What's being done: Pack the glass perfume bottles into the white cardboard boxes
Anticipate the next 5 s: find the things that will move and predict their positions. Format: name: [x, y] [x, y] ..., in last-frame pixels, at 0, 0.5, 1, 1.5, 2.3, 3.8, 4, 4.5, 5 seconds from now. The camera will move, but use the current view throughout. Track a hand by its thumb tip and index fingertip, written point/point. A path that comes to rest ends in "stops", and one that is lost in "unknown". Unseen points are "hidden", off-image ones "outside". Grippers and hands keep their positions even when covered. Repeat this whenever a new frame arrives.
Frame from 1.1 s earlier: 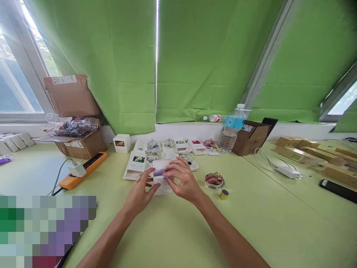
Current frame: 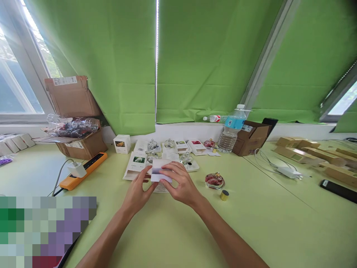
white cardboard box with purple picture: [161, 177] [160, 176] [151, 176] [147, 180] [134, 176] stops
round glass perfume bottle with red contents: [214, 181] [214, 181] [214, 181] [214, 181] [214, 181] [214, 181] [216, 181] [202, 181] [176, 187]
left hand: [156, 182]/[152, 166] [157, 183]/[156, 179] [147, 185]/[147, 180] [142, 185]/[144, 179] [132, 176]/[128, 176] [151, 185]/[150, 191] [153, 186]/[151, 192] [158, 192]/[157, 198] [162, 195]/[164, 186]
right hand: [164, 180]/[159, 173] [174, 169]/[169, 161] [173, 169]/[168, 164] [170, 171]/[166, 167] [168, 175]/[164, 174] [221, 182]/[220, 177] [220, 182]/[219, 179] [207, 181]/[204, 180] [179, 188]/[174, 182]

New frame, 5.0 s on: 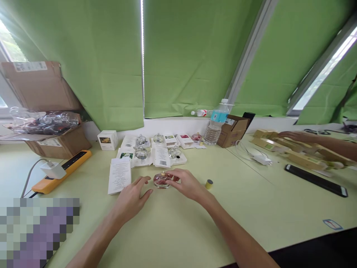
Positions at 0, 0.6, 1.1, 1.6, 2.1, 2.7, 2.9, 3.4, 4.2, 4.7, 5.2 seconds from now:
round glass perfume bottle with red contents: [163, 180] [157, 184] [156, 184] [155, 184] [155, 184] [152, 183] stops
gold cylindrical cap: [209, 185] [209, 184] [209, 183] [193, 182] [176, 180] [171, 180] [172, 178] [178, 174] [182, 176] hidden hidden
right hand: [167, 181]/[162, 176] [186, 167]/[184, 168] [207, 183]/[208, 180] unknown

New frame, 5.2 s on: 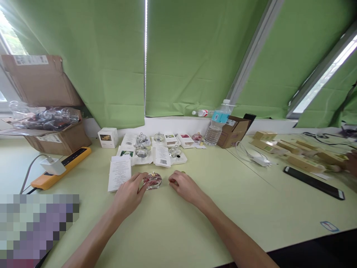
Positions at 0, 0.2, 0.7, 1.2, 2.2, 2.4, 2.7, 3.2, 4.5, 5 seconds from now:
small gold bottle collar: [170, 182] [170, 181] [169, 178] [165, 164] [154, 172] [153, 173] [153, 174] [153, 174] hidden hidden
right hand: [172, 183]/[171, 186] [172, 183]/[170, 186] [171, 179]/[167, 179] [167, 165]/[164, 163] [157, 170]/[154, 168] [156, 173]/[151, 171] [156, 174]/[151, 173] [156, 175]/[153, 176] [156, 176]/[154, 181] [156, 175]/[154, 179]

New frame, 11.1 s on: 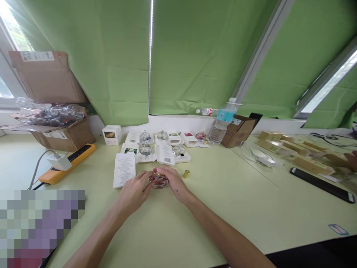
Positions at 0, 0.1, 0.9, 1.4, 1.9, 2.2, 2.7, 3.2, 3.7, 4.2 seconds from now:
gold cylindrical cap: [186, 173] [186, 173] [186, 173] [186, 173] [186, 173] [187, 174] [183, 168] [177, 164] [168, 165] [162, 169]
right hand: [159, 168]/[155, 170] [159, 168]/[155, 170] [160, 167]/[155, 171] [171, 160]/[166, 161] [185, 173]/[186, 167] [188, 176]/[186, 172] [183, 169]/[181, 166] [178, 164]/[174, 160] [170, 167]/[167, 161] [165, 170]/[161, 164]

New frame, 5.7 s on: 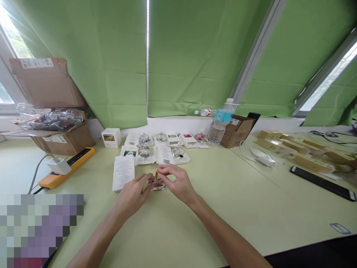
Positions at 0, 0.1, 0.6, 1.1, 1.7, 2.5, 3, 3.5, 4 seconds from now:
round glass perfume bottle with red contents: [158, 183] [158, 183] [157, 183] [157, 183] [156, 184] [158, 182] [163, 178] [170, 175] [170, 175]
gold cylindrical cap: [158, 174] [158, 174] [157, 175] [157, 175] [157, 176] [158, 174] [164, 170] [172, 166] [171, 165]
left hand: [153, 184]/[155, 178] [153, 184]/[155, 178] [153, 184]/[155, 178] [153, 184]/[155, 178] [152, 184]/[156, 176] [149, 180]/[152, 174] [146, 177]/[147, 172] [140, 172]/[141, 168] [116, 166]/[108, 172]
right hand: [162, 175]/[158, 175] [162, 175]/[158, 175] [161, 175]/[157, 175] [161, 175]/[157, 175] [161, 175]/[157, 177] [159, 184]/[160, 182] [165, 179]/[165, 178] [170, 170]/[172, 162] [166, 174]/[162, 177]

